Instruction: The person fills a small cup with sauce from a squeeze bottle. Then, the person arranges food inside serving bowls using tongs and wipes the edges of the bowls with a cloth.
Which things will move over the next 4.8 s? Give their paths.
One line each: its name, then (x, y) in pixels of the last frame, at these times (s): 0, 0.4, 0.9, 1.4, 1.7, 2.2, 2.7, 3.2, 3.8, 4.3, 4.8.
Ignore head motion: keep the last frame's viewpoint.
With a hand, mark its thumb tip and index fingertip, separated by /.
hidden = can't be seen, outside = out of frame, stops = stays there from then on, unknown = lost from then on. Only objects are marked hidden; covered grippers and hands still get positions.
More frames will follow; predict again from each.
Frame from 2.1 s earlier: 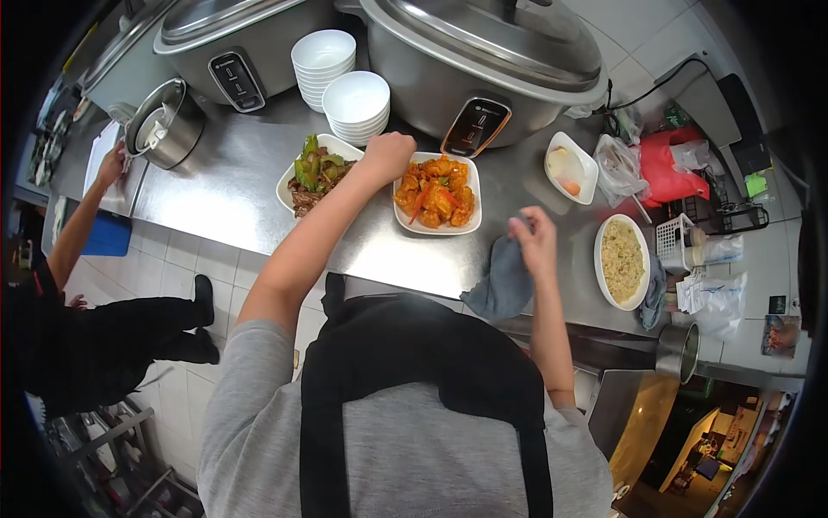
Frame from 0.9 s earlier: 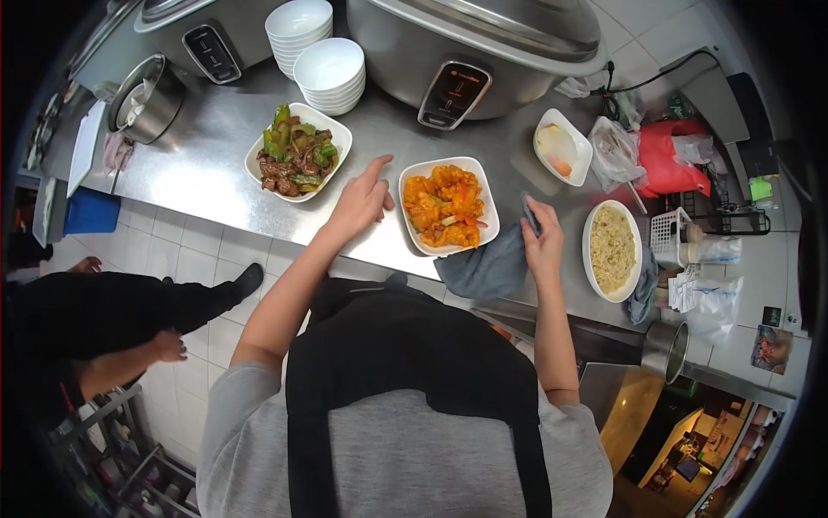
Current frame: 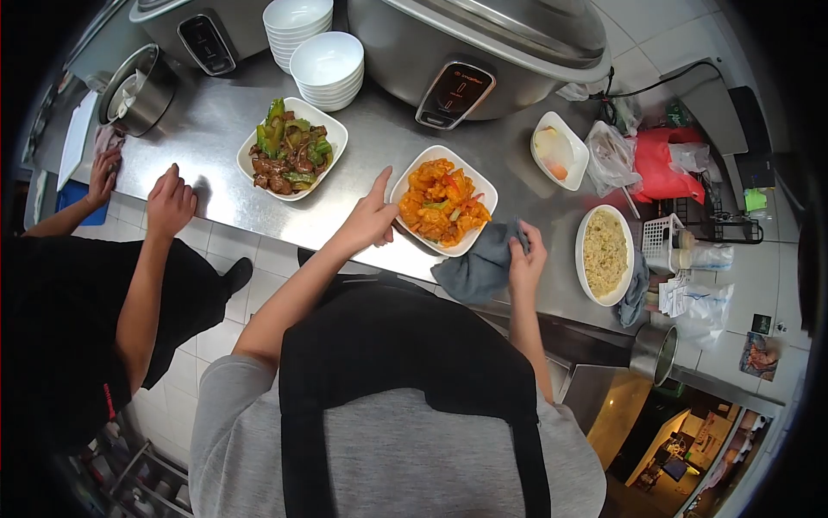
white bowl of orange chicken: (444, 201) (443, 201) (444, 200) (452, 196) (461, 191) (477, 192) stops
blue-gray wiping cloth: (480, 265) (465, 273) (496, 263) (496, 220) (474, 247) (428, 271) (401, 285) (459, 305) (489, 247) (439, 278) (385, 215)
left hand: (392, 204)/(392, 173) (393, 204)/(400, 170) (392, 207)/(398, 172) (403, 206)/(405, 169) (419, 211)/(409, 175) (436, 272)/(414, 271) (388, 266)/(371, 262) (400, 227)/(405, 227) (432, 178)/(443, 153) (435, 246)/(427, 216) (194, 192)/(203, 175)
right hand: (512, 239)/(511, 221) (489, 252)/(477, 237) (539, 241)/(541, 229) (505, 202)/(514, 196) (493, 234)/(502, 226) (449, 257)/(441, 258) (424, 282)/(431, 293) (542, 315)/(534, 316) (512, 227)/(529, 219) (451, 259)/(458, 247) (391, 208)/(406, 183)

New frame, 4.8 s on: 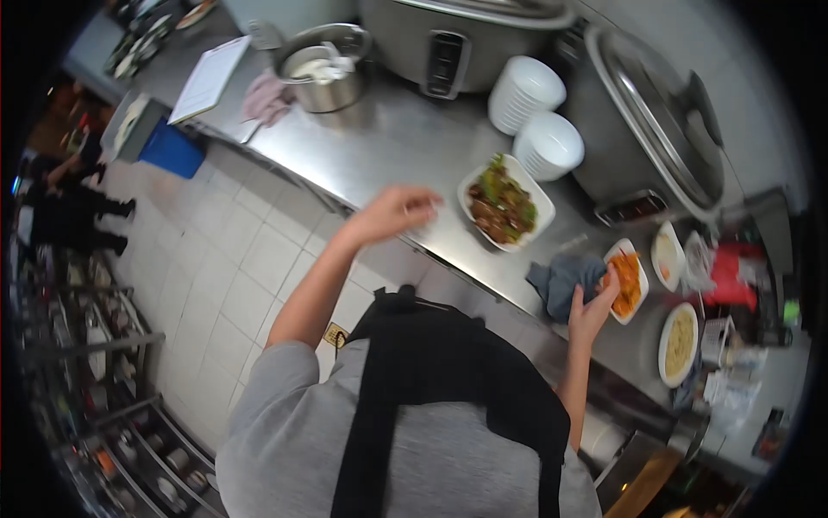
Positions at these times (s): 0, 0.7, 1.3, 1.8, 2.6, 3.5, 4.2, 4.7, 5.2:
small metal tongs: hidden (356, 47) (380, 64) (530, 196) (517, 158) (518, 234) (524, 209) (525, 198) (508, 177)
left hand: (432, 208)/(438, 196) (367, 29)/(361, 29) (372, 85)/(371, 85) (423, 195)/(418, 177) (385, 162)/(382, 155) stops
right hand: (581, 282)/(598, 267) (578, 319)/(597, 299) (522, 219)/(517, 200) (523, 212)/(516, 198) (543, 161)/(541, 157) (541, 238)/(552, 235) (549, 209)/(556, 203) (549, 201)/(559, 201) (530, 183)/(539, 183)

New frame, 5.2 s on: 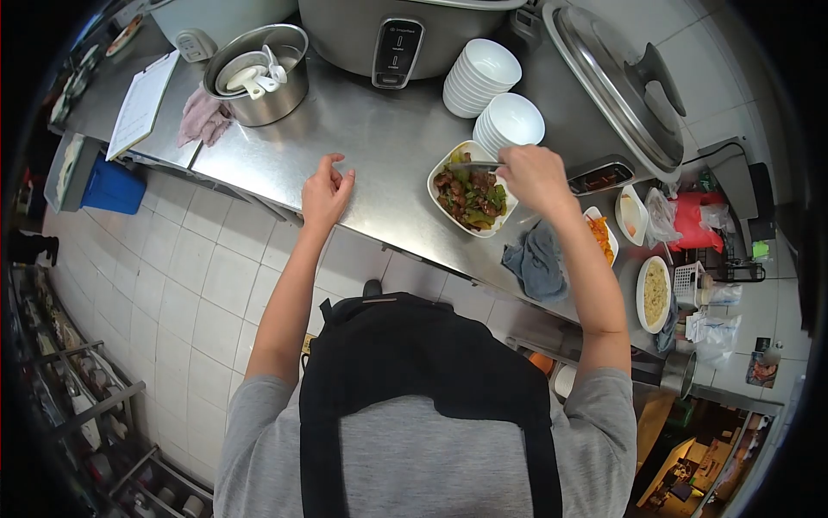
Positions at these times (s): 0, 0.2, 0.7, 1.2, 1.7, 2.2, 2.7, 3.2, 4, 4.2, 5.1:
small metal tongs: (480, 166) (507, 156) (484, 195) (467, 183) (510, 188) (536, 192) (532, 185) (485, 157) (504, 161) (487, 159) (518, 179)
right hand: (503, 169)/(512, 168) (529, 163)/(536, 158) (509, 198)/(519, 191) (497, 183)/(497, 180) (533, 185)/(537, 183) (557, 194)/(560, 188) (551, 188)/(558, 185) (513, 160)/(513, 157) (522, 165)/(530, 161) (503, 159)/(512, 154) (538, 179)/(544, 174)

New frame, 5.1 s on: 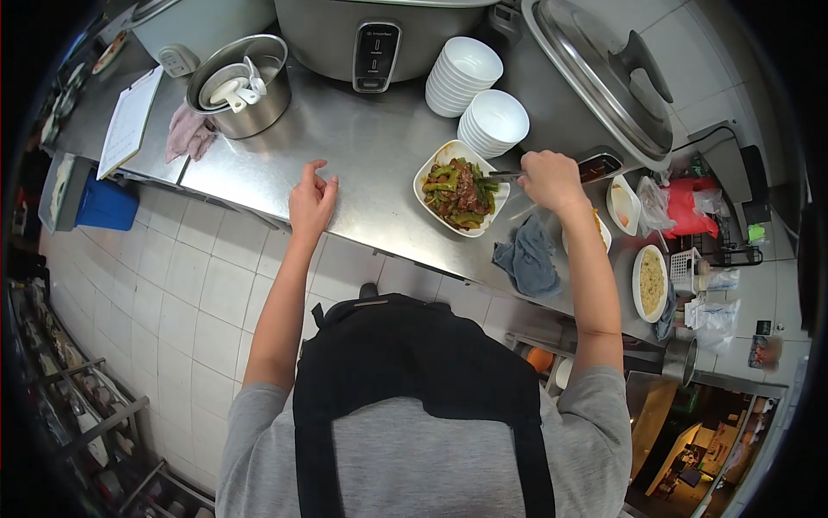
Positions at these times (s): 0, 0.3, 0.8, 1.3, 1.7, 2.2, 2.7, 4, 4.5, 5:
blue-gray wiping cloth: (528, 256) (528, 256) (528, 256) (528, 256) (528, 256) (528, 256) (528, 256) (528, 256) (529, 251) (556, 273)
small metal tongs: (503, 176) (491, 165) (510, 183) (485, 198) (489, 192) (491, 193) (266, 51) hidden hidden hidden
right hand: (524, 175)/(530, 170) (515, 165)/(519, 163) (535, 183)/(541, 179) (506, 193)/(510, 190) (513, 189)/(517, 188) (519, 197)/(526, 187) (276, 30)/(272, 27) (295, 19)/outside (539, 279)/(543, 278) (611, 263)/(606, 260)

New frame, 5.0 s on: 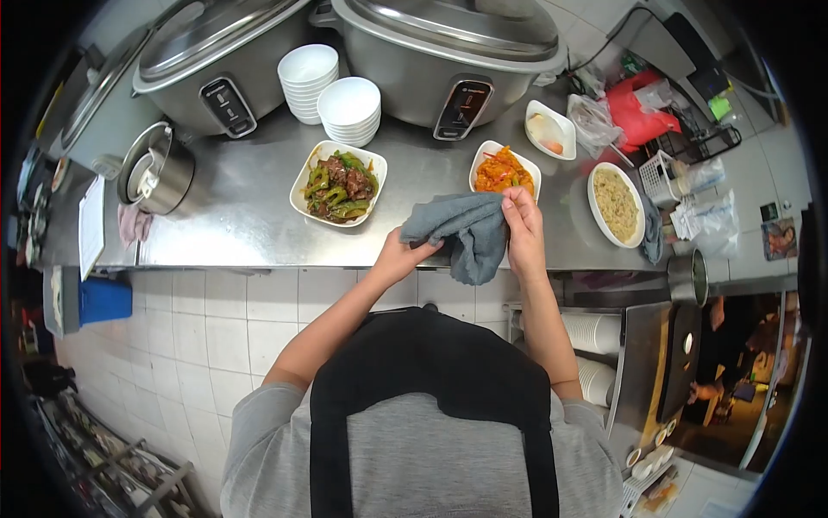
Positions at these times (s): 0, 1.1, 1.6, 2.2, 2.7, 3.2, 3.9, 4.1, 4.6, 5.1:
white bowl of beef and green peppers: (338, 184) (338, 184) (338, 184) (342, 212) (346, 213) (348, 213) (342, 213) stops
blue-gray wiping cloth: (463, 229) (444, 232) (445, 228) (437, 212) (436, 210) (441, 218) (440, 218) (435, 216) (388, 179) (430, 201)
left hand: (439, 235)/(439, 228) (418, 244)/(414, 238) (285, 198)/(286, 193) (319, 169)/(330, 162) (341, 165)/(348, 161) (340, 165)/(347, 161) (314, 171)/(318, 167) (301, 180)/(307, 173) (296, 182)/(306, 170) (297, 187)/(306, 170)
right hand: (504, 194)/(499, 194) (466, 214)/(460, 190) (466, 202)/(473, 206) (397, 158)/(385, 144) (386, 174)/(368, 180) (398, 190)/(382, 194) (433, 196)/(427, 189) (426, 228)/(441, 210) (381, 174)/(376, 168) (409, 174)/(421, 161)

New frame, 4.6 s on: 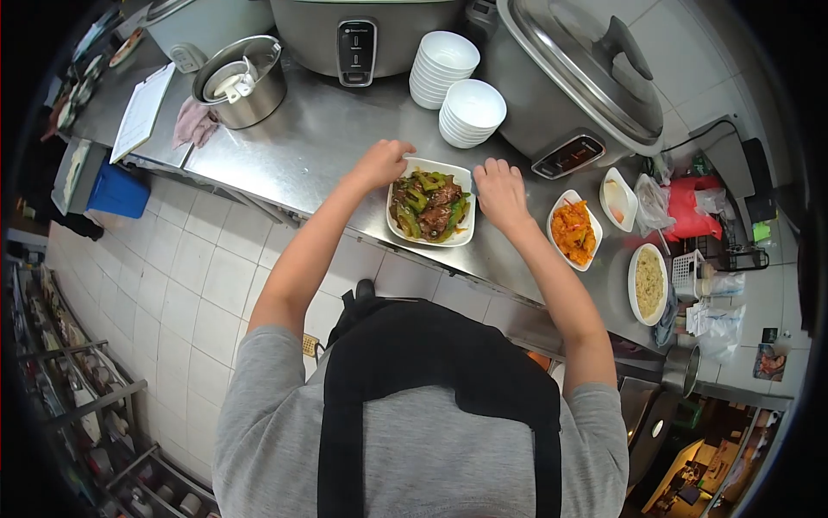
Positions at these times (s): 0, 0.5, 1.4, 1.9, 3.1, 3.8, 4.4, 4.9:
blue-gray wiping cloth: (477, 188) (507, 223) (499, 225) (501, 221) (505, 198) (497, 203) (493, 201) (500, 204)
left hand: (401, 156)/(412, 148) (400, 160)/(412, 148) (411, 157)/(421, 153) (387, 176)/(386, 173) (430, 157)/(432, 154) (411, 158)/(401, 162) (408, 161)/(402, 165) (394, 169)/(382, 180)
right hand: (484, 183)/(483, 176) (512, 194)/(522, 187) (489, 189)/(472, 189) (501, 220)/(508, 219) (493, 212)/(477, 204) (508, 200)/(510, 188) (481, 178)/(474, 175) (498, 203)/(509, 197)

